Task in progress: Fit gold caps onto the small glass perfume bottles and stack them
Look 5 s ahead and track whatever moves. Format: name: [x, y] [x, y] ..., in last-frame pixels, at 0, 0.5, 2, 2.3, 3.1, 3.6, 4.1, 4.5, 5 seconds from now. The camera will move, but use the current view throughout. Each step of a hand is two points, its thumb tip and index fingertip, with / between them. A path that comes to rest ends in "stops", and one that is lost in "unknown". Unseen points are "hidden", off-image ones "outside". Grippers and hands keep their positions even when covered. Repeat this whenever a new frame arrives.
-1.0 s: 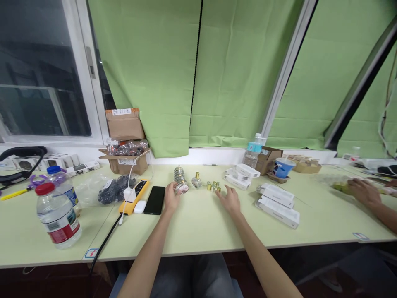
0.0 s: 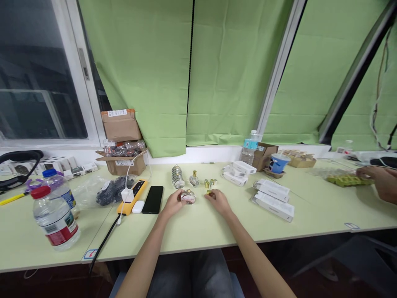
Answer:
gold cap: [210, 194] [203, 197] [188, 185] [187, 186] [188, 185] [187, 186] stops
right hand: [207, 196]/[209, 198] [200, 198]/[201, 199] [186, 188]/[188, 189] [187, 189]/[189, 192] [186, 189]/[189, 191] [187, 186]/[189, 189] [186, 188]/[190, 191] [187, 187]/[190, 189] [187, 186]/[189, 188]

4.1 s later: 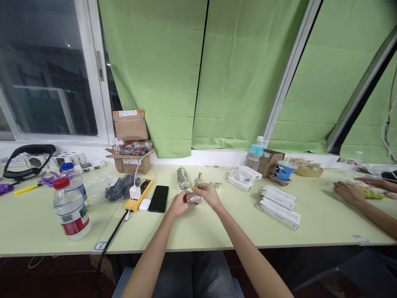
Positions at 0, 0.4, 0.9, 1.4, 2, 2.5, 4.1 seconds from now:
gold cap: [194, 188] [195, 188] [194, 189] [198, 191] [201, 193] [201, 192] [200, 186]
left hand: [195, 203]/[193, 199] [194, 203]/[192, 199] [198, 196]/[197, 189] [196, 192]/[198, 190] [196, 192]/[198, 192] [195, 191]/[197, 190] [193, 193]/[197, 190]
right hand: [193, 189]/[196, 192] [194, 188]/[196, 191] [194, 188]/[195, 189] [201, 190]/[201, 193] [200, 192]/[201, 197] [199, 193]/[201, 198] [199, 187]/[198, 183]

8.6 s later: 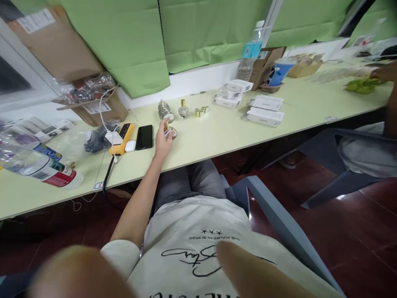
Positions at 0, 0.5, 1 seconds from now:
small glass perfume bottle: [171, 132] [170, 132] [180, 119]
gold cap: [166, 126] [167, 124] [178, 113]
left hand: [173, 134]/[170, 120] [173, 132]/[170, 119] [183, 118]/[180, 110]

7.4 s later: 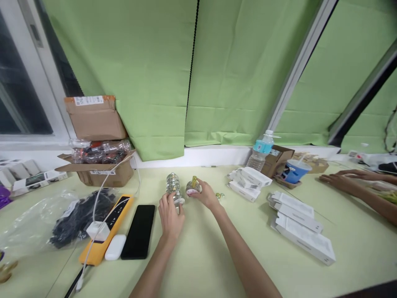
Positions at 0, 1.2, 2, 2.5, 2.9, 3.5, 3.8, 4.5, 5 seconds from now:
small glass perfume bottle: [177, 200] [190, 214] [184, 211] [186, 211] stops
gold cap: hidden [209, 205] [195, 208] [197, 203] [195, 205] [192, 206] stops
left hand: [179, 205]/[177, 194] [194, 219]/[193, 213] [188, 215]/[186, 206] [189, 215]/[188, 206] [188, 213]/[193, 203] [183, 213]/[190, 202] [182, 213]/[190, 203] [182, 214]/[191, 205] [186, 214]/[192, 205]
right hand: [192, 194]/[195, 180] [207, 209]/[207, 202] [195, 212]/[190, 208] [197, 204]/[196, 203] [198, 204]/[194, 200] [195, 209]/[193, 206] stops

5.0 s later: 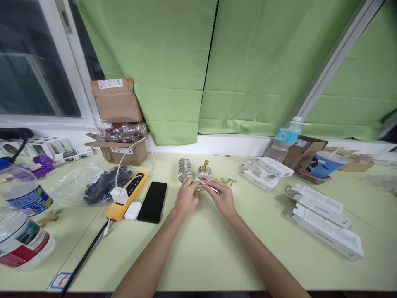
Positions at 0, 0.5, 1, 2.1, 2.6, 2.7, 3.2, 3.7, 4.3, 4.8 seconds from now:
small glass perfume bottle: [198, 188] [198, 188] [198, 188] [200, 189] [201, 181] [202, 180] [205, 178] stops
small glass perfume bottle: [185, 175] [185, 175] [185, 175] [185, 175] [187, 177] [187, 176] [186, 178] [197, 190] [200, 194] [201, 194]
gold cap: [202, 184] [203, 183] [203, 184] [204, 181] [203, 174] [205, 174] [206, 170] stops
left hand: [197, 193]/[203, 185] [199, 192]/[204, 184] [194, 193]/[204, 185] [205, 192]/[206, 185] [190, 183]/[191, 175] [186, 182]/[186, 171] [185, 183]/[183, 177] [197, 196]/[197, 188] [201, 202]/[203, 193] [201, 201]/[203, 193]
right hand: [206, 186]/[203, 184] [206, 187]/[203, 179] [205, 190]/[201, 182] [207, 183]/[209, 170] [203, 184]/[202, 177] [204, 183]/[205, 176] [215, 183]/[215, 184] [222, 186]/[225, 183] [226, 183]/[223, 179] [220, 187]/[215, 185]

